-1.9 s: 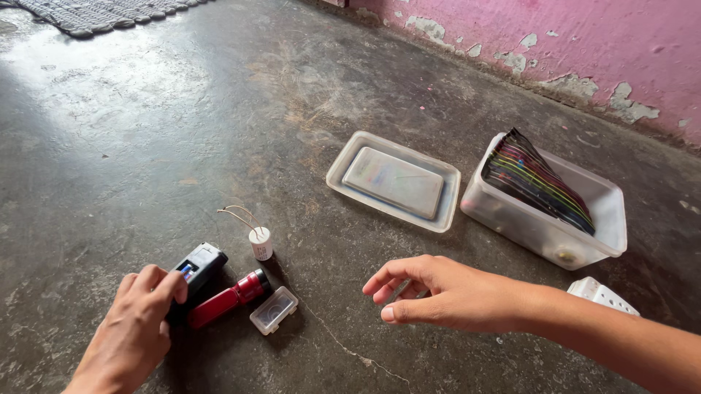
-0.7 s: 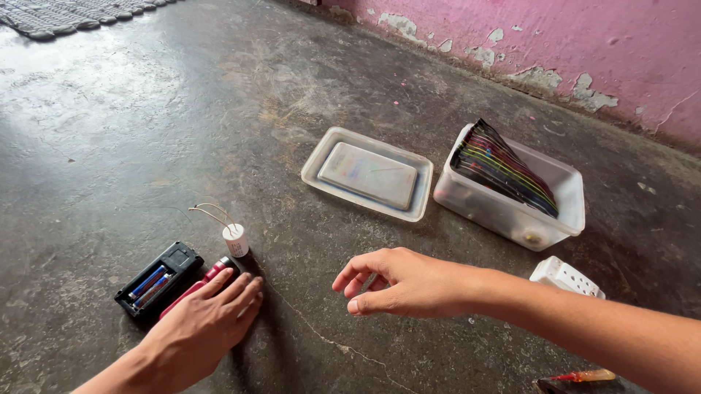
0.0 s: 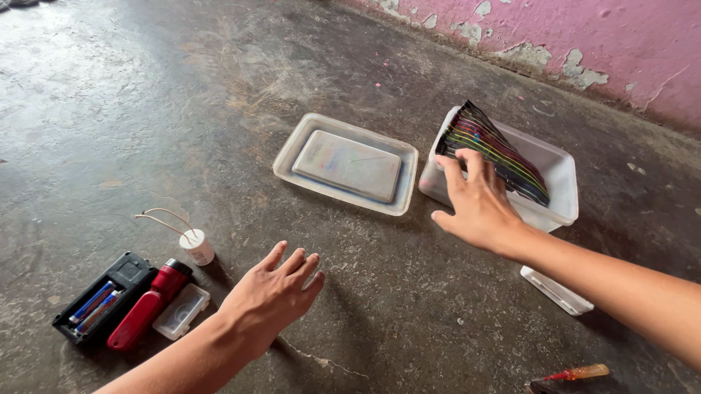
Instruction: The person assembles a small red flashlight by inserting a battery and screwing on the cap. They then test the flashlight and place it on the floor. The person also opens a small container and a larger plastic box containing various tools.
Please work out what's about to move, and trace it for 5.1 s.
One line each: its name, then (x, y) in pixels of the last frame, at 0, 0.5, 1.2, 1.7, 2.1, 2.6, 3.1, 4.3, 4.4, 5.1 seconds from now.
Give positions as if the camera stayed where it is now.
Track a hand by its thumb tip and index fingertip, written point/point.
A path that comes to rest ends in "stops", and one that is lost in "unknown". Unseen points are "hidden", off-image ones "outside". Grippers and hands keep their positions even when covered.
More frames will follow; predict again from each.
large translucent plastic tool box: (506, 181) (500, 178) (512, 226) (541, 213) (506, 199) (503, 196) (498, 198) (460, 227) stops
translucent plastic box lid: (346, 164) (346, 164) (326, 162) (319, 156) (310, 158) stops
black mesh pouch with colourful stripes: (490, 150) (490, 150) (490, 150) (490, 150) (490, 150) (498, 170) (497, 173) (417, 280) (410, 287) (379, 327)
left hand: (267, 316)/(316, 273) (290, 303)/(323, 263) (312, 328)/(348, 273) (408, 280)/(419, 264) (440, 250)/(454, 231) (458, 242)/(466, 244) (467, 245)/(466, 247) (351, 275)/(360, 281) (343, 279)/(351, 283) (346, 296)/(332, 276)
right hand: (435, 221)/(440, 163) (462, 216)/(470, 164) (459, 265)/(450, 243) (489, 249)/(469, 234) (538, 223)/(521, 211) (493, 225)/(500, 178) (506, 201)/(500, 179) (453, 263)/(410, 283) (454, 265)/(403, 296) (377, 351)/(364, 341)

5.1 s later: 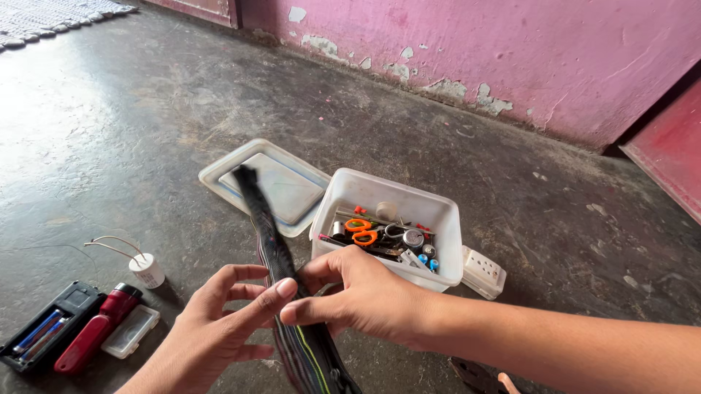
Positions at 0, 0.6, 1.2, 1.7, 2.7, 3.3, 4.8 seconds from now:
black mesh pouch with colourful stripes: (290, 295) (273, 297) (286, 324) (277, 308) (259, 356) (250, 349) (243, 208)
left hand: (277, 287)/(270, 278) (236, 328)/(238, 289) (250, 349)/(255, 307) (237, 348)/(242, 304) (238, 337)/(259, 306) (213, 333)/(240, 301) (319, 249)/(323, 209)
right hand: (288, 313)/(284, 313) (328, 295)/(312, 258) (339, 318)/(317, 293) (334, 318)/(322, 310) (276, 332)/(283, 313) (306, 363)/(271, 347) (391, 240)/(378, 209)

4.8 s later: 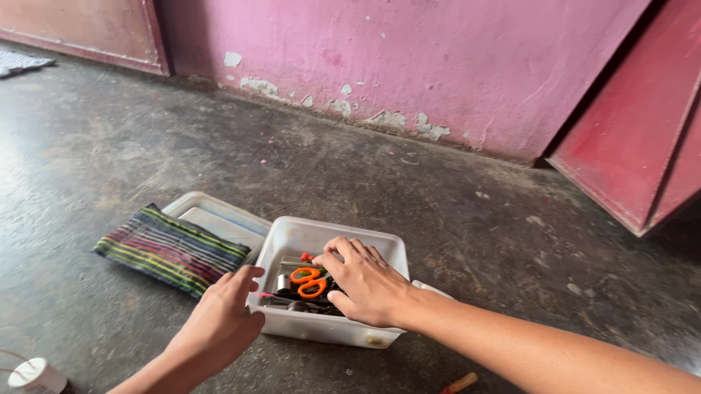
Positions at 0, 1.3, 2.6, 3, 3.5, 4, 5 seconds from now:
left hand: (257, 316)/(260, 268) (338, 300)/(309, 259) (321, 287)/(309, 263) (316, 283)/(308, 264) (321, 260)/(306, 251) (312, 256)/(310, 262) outside
right hand: (335, 296)/(319, 262) (371, 279)/(368, 257) (358, 285)/(353, 278) (349, 305)/(349, 295) (346, 280)/(349, 277) (350, 253)/(347, 246) outside

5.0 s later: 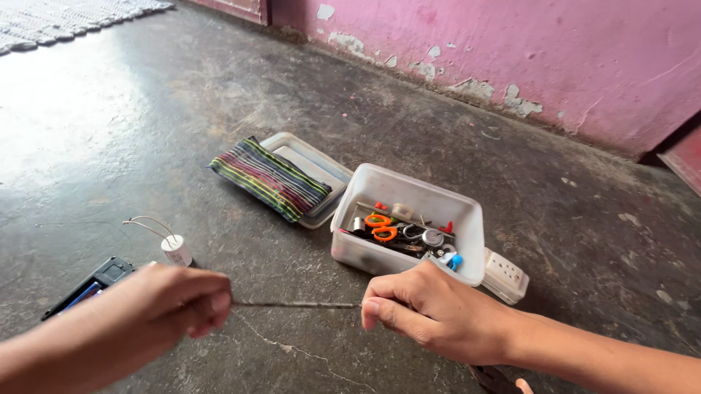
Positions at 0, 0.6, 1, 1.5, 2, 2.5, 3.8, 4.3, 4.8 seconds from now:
large translucent plastic tool box: (407, 227) (407, 227) (407, 227) (407, 227) (407, 227) (397, 240) (399, 247) stops
long thin dark metal rod: (296, 304) (240, 304) (222, 295) (232, 289) (243, 282) stops
left hand: (222, 310)/(205, 326) (254, 312)/(245, 324) (227, 306)/(222, 289) (288, 290)/(297, 255) (389, 292)/(407, 246) (384, 289)/(389, 280) (388, 310)/(396, 284) (386, 301)/(390, 289) (383, 304)/(390, 290)
right hand: (370, 309)/(378, 326) (325, 268)/(319, 262) (344, 271)/(337, 271) (426, 250)/(419, 235) (471, 302)/(462, 270) (475, 319)/(458, 278) (394, 279)/(387, 271) (400, 282)/(402, 282) (402, 280)/(409, 280)

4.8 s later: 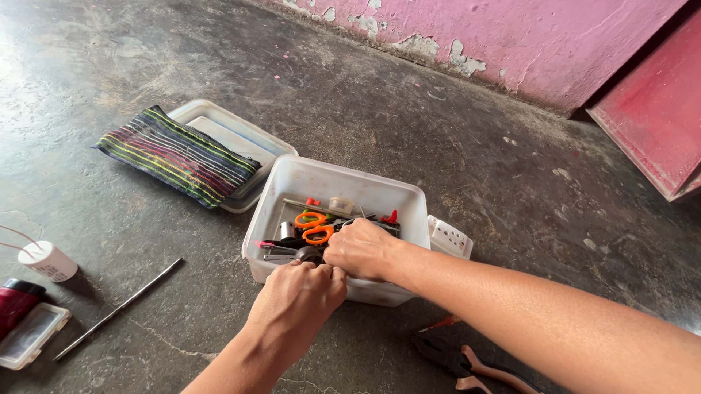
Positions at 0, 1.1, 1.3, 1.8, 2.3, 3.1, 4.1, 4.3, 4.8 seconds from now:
long pointed silver metal rod: hidden (356, 151) (325, 170) (236, 255) (182, 320) (178, 325) stops
short dark metal nail: hidden (381, 189) (339, 172) (237, 288) (283, 287) (278, 289) (150, 296) (126, 297) (129, 314)
left hand: (319, 297)/(327, 280) (327, 249)/(326, 221) (284, 188)/(305, 193) (209, 273)/(228, 291) (143, 334)/(155, 311) (137, 352)/(136, 304) (130, 316)/(140, 316) (91, 308)/(87, 313) (71, 344)/(67, 311)
right hand: (345, 262)/(353, 262) (380, 163)/(387, 153) (347, 169)/(348, 178) (214, 278)/(219, 292) (242, 269)/(238, 283) (239, 270)/(234, 283) (249, 303)/(246, 296) (250, 306)/(246, 303) (254, 308)/(250, 303)

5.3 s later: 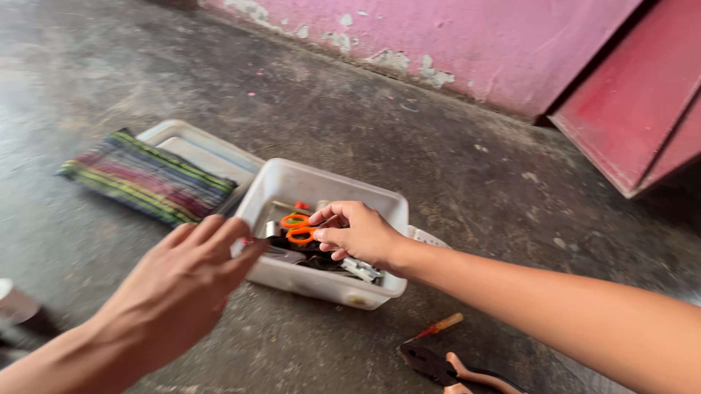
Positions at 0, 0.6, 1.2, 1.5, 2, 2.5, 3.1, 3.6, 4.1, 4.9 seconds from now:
large translucent plastic tool box: (323, 234) (317, 224) (320, 222) (321, 221) (319, 226) (305, 237) (305, 237) (305, 237) (305, 237) (323, 233)
flat-tipped metal screwdriver shaft: hidden hidden hidden hidden hidden (308, 219) (74, 329) (71, 363) (62, 353) (152, 321)
left hand: (214, 292)/(256, 247) (285, 281)/(293, 270) (290, 283)/(299, 272) (290, 282)/(299, 271) (286, 278)/(301, 264) (288, 288)/(284, 270) (53, 364)/(51, 361) (46, 390)/(35, 375) (42, 388)/(46, 357) (289, 291)/(307, 276)
right hand: (317, 235)/(313, 228) (327, 276)/(326, 266) (329, 281)/(330, 256) (331, 282)/(334, 259) (327, 249)/(328, 240) (302, 223)/(303, 211) (229, 313)/(223, 288) (193, 304)/(189, 290) (196, 297)/(190, 288) (351, 304)/(344, 278)

